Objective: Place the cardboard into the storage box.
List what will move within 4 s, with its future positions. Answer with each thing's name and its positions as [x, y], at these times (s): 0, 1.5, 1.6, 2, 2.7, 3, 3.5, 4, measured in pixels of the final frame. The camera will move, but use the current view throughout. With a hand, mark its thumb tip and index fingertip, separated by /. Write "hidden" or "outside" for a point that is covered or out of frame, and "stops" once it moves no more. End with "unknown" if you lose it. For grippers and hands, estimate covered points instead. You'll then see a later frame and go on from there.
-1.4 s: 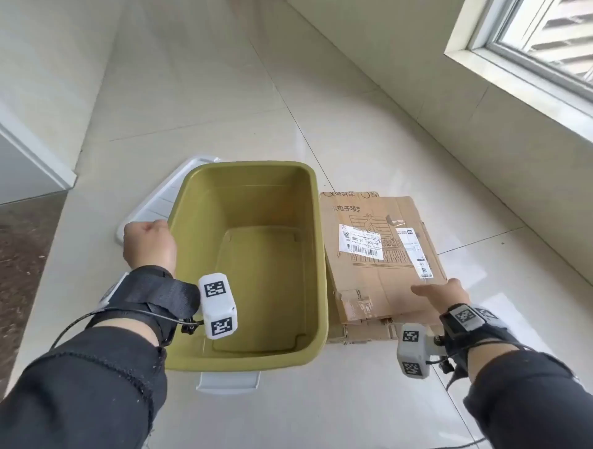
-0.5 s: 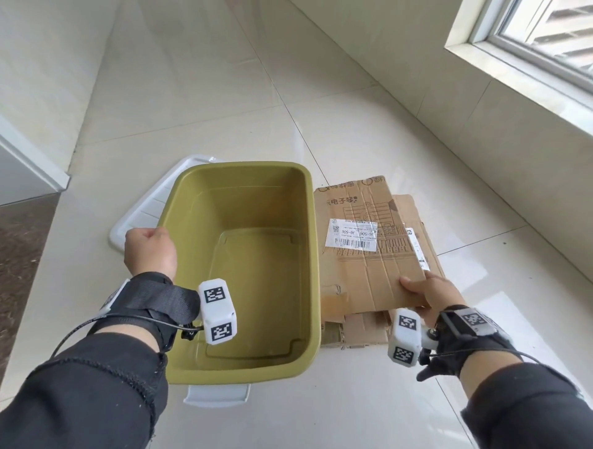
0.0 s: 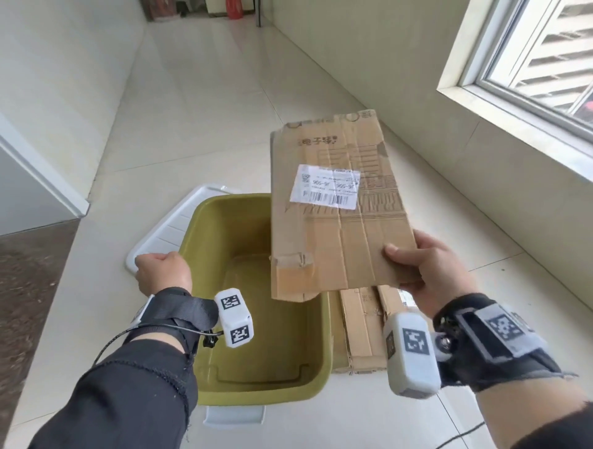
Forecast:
small flattened cardboard with barcode label: [338, 206] [263, 312] stops
folded cardboard with large white shipping label: [372, 324] [372, 324] [372, 324] [372, 324] [386, 289] [392, 284] [403, 281] [417, 240]
left hand: [165, 261]/[165, 256] [179, 270]/[167, 268] [177, 268]/[163, 267] [179, 269]/[159, 263] [180, 269]/[161, 264] [183, 270]/[164, 263] stops
right hand: [381, 253]/[378, 233] [367, 271]/[361, 273] [376, 273]/[371, 276] [405, 288]/[404, 288] [406, 314]/[438, 316] [409, 310]/[433, 311] [434, 298]/[447, 298] [450, 275]/[460, 274]

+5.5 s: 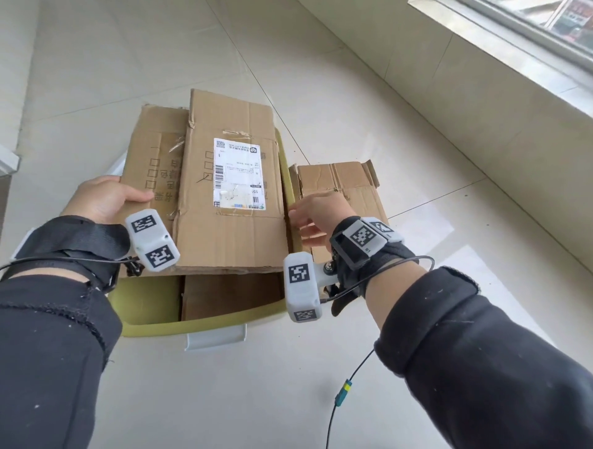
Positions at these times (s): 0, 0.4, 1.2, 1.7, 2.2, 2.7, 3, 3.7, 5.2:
folded cardboard with large white shipping label: [206, 187] [199, 232] [227, 241] [238, 243] stops
large flattened cardboard with QR code: [338, 185] [338, 185] [338, 185] [338, 185] [338, 185] [343, 221] [343, 219] [345, 210] [369, 102]
left hand: [157, 199]/[151, 189] [153, 231]/[148, 230] [176, 251]/[175, 257] [186, 209]/[194, 203] [189, 205]/[196, 202] [188, 208]/[193, 202] [192, 207]/[198, 202] [190, 208]/[199, 205] [222, 157]/[225, 162]
right hand: [292, 217]/[288, 214] [286, 215]/[287, 219] [296, 217]/[291, 217] [333, 210]/[327, 210] [379, 236]/[379, 241] [383, 250]/[387, 253] [388, 244]/[394, 247] [387, 231]/[397, 239] [460, 136]/[465, 135]

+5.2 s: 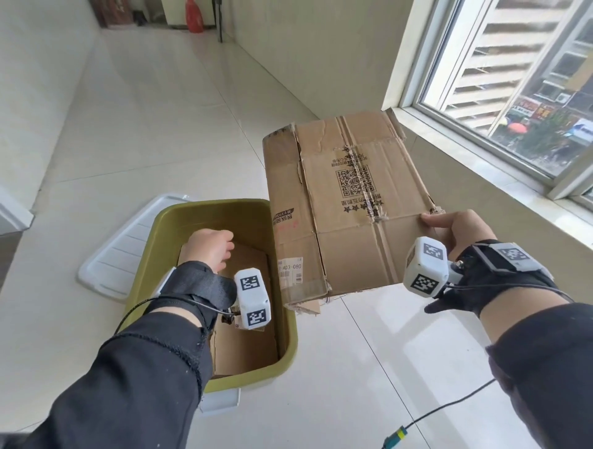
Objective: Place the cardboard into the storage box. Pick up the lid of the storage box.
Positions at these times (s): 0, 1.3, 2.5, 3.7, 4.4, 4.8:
large flattened cardboard with QR code: [347, 208] [196, 277] [208, 287] [211, 275] stops
left hand: [231, 233]/[232, 235] [165, 276]/[151, 266] [183, 286]/[169, 276] [137, 275]/[141, 281] [154, 260]/[157, 261] [152, 280]/[148, 286]
right hand: [418, 227]/[421, 227] [283, 286]/[290, 284] [237, 277]/[242, 287] [252, 273]/[252, 275] [253, 265]/[257, 267] [256, 261]/[256, 265]

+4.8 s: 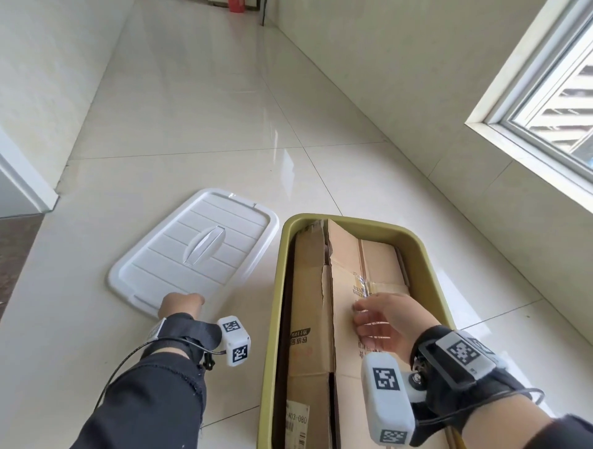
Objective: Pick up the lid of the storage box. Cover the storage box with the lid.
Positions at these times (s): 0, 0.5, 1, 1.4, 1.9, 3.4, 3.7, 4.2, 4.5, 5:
white plastic lid: [199, 248] [199, 248] [207, 270] [205, 277] [173, 312] [456, 327] [437, 313] outside outside outside
left hand: [202, 302]/[197, 309] [206, 305]/[196, 310] [206, 322]/[199, 312] [217, 324]/[210, 312] [227, 306]/[208, 305] [402, 342]/[390, 316] [394, 337]/[367, 312] [287, 315]/[257, 291] [283, 332]/[269, 334] [293, 363]/[275, 370]
right hand: [357, 309]/[352, 313] [355, 299]/[356, 305] [358, 299]/[357, 306] [358, 298]/[358, 306] [357, 301]/[356, 309] [401, 280]/[411, 293] [430, 299]/[437, 302] [456, 351]/[468, 361] [464, 366]/[475, 367] [453, 364]/[468, 378]

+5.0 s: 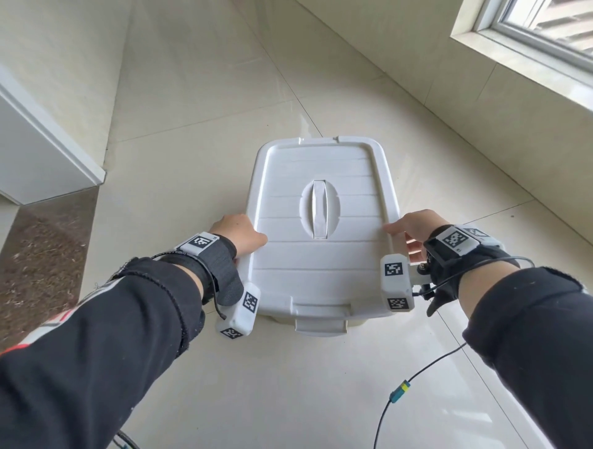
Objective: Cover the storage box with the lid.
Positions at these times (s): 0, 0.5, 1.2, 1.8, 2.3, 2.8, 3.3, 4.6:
white plastic lid: [320, 213] [318, 215] [333, 240] [326, 232] [324, 232] [320, 231] [320, 230] [300, 228]
olive green storage box: [320, 324] [320, 324] hidden hidden hidden [297, 305] [296, 305] [292, 294]
left hand: [259, 237]/[249, 245] [247, 243]/[243, 238] [265, 200]/[280, 192] [250, 237]/[238, 255] [234, 239]/[223, 243] [221, 226]/[216, 225] [224, 230]/[213, 231] [200, 226]/[194, 227]
right hand: [383, 231]/[393, 239] [383, 235]/[391, 236] [406, 216]/[428, 213] [410, 219]/[422, 228] [410, 212]/[430, 221] [412, 213]/[428, 216] [414, 214]/[431, 215] [400, 224]/[408, 224]

